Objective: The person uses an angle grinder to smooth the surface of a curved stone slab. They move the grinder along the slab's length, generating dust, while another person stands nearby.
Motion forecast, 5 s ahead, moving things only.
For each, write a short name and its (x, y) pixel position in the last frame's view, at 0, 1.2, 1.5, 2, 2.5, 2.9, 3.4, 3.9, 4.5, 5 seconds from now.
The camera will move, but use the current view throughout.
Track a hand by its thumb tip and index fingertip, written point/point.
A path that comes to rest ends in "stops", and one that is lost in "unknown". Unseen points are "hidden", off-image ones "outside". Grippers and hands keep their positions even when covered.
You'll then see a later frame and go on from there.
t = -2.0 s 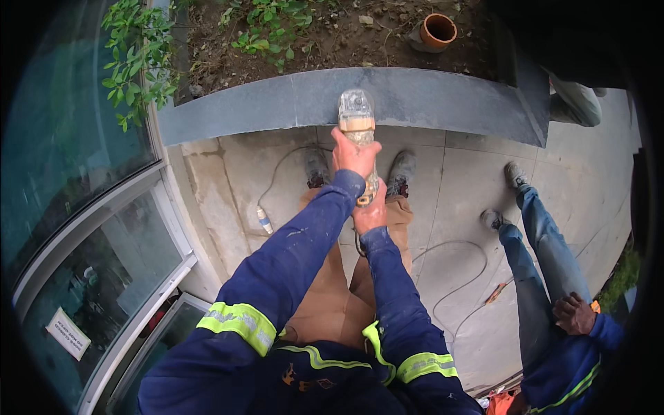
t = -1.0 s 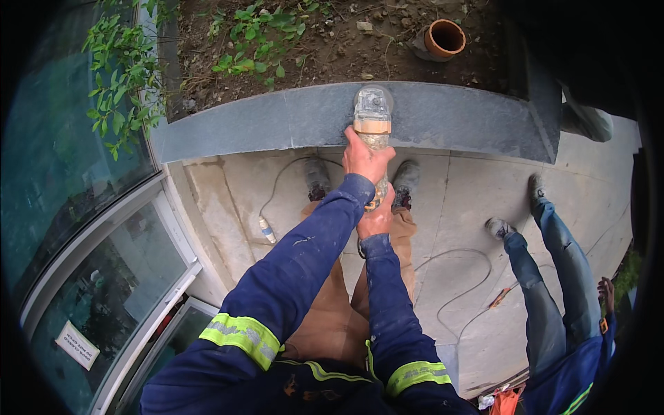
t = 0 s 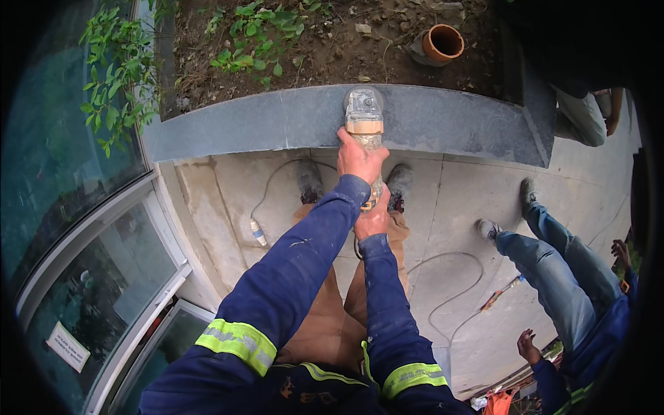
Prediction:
orange and gray angle grinder: (366, 146) (365, 148) (364, 148) (361, 151) (365, 150) (379, 160) (368, 157) (374, 151) stops
left hand: (382, 150)/(352, 135) (380, 150)/(350, 137) (378, 150)/(348, 136) (379, 152)/(347, 138) (385, 138)/(343, 109) (394, 150)/(358, 118) (382, 148)/(345, 117) (390, 143)/(354, 110) stops
right hand: (352, 201)/(383, 183) (349, 203)/(381, 184) (348, 203)/(379, 183) (350, 209)/(380, 186) (358, 212)/(384, 183) (369, 218)/(395, 193) (363, 219)/(386, 191) (363, 211)/(390, 187) stops

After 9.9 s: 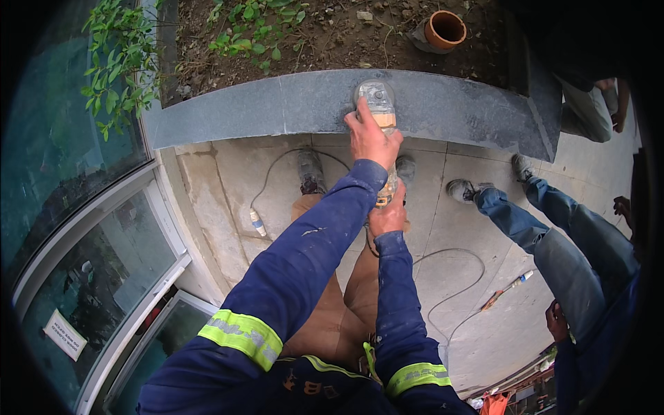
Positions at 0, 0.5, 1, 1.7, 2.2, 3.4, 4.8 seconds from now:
orange and gray angle grinder: (381, 140) (382, 137) (380, 138) (374, 144) (375, 146) (377, 135) (360, 150)
left hand: (396, 134)/(360, 98) (330, 182)/(298, 164) (317, 276)/(301, 251) (371, 134)/(345, 108) (393, 136)/(367, 102) (393, 128)/(369, 91) (373, 140)/(347, 107)
right hand: (365, 199)/(397, 177) (373, 202)/(399, 173) (373, 202)/(397, 174) (366, 207)/(393, 181) (357, 201)/(391, 180) (358, 194)/(390, 174) (353, 211)/(379, 184)

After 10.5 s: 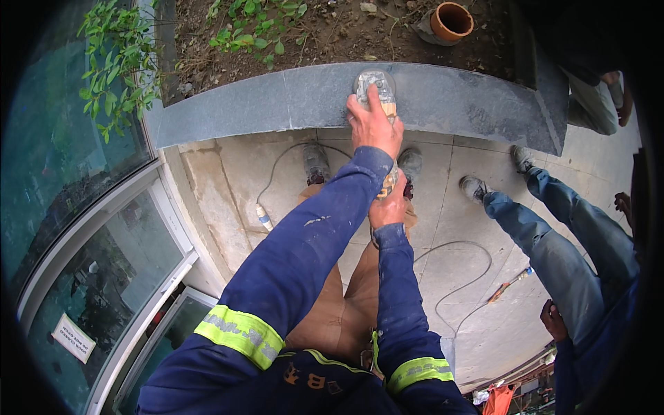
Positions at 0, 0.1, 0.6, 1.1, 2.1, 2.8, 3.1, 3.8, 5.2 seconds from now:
orange and gray angle grinder: (381, 132) (378, 126) (378, 142) (369, 152) (369, 144) (364, 152) (374, 152) (370, 148) (365, 154)
left hand: (395, 123)/(370, 86) (393, 116)/(365, 79) (391, 132)/(365, 96) (382, 141)/(354, 107) (382, 135)/(354, 101) (377, 140)/(347, 109) (386, 141)/(360, 108) (385, 138)/(356, 105) (379, 142)/(349, 111)
right hand: (366, 192)/(398, 168) (364, 186)/(395, 162) (365, 201)/(396, 176) (360, 211)/(388, 184) (358, 205)/(387, 180) (360, 211)/(384, 183) (365, 210)/(392, 184) (364, 210)/(390, 181) (363, 214)/(385, 185)

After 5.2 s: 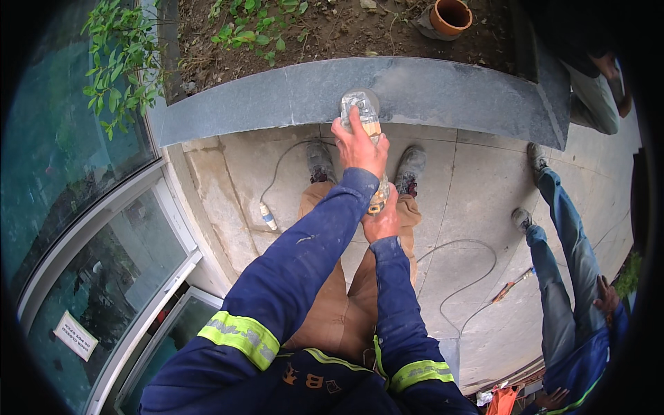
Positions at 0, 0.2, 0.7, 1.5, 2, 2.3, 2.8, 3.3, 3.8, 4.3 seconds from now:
left hand: (382, 139)/(352, 108) (376, 137)/(346, 105) (378, 142)/(347, 111) (388, 136)/(359, 102) (385, 132)/(357, 99) (388, 139)/(362, 104) (391, 136)/(366, 100) (389, 132)/(363, 96) (386, 131)/(358, 96) (382, 131)/(353, 96)

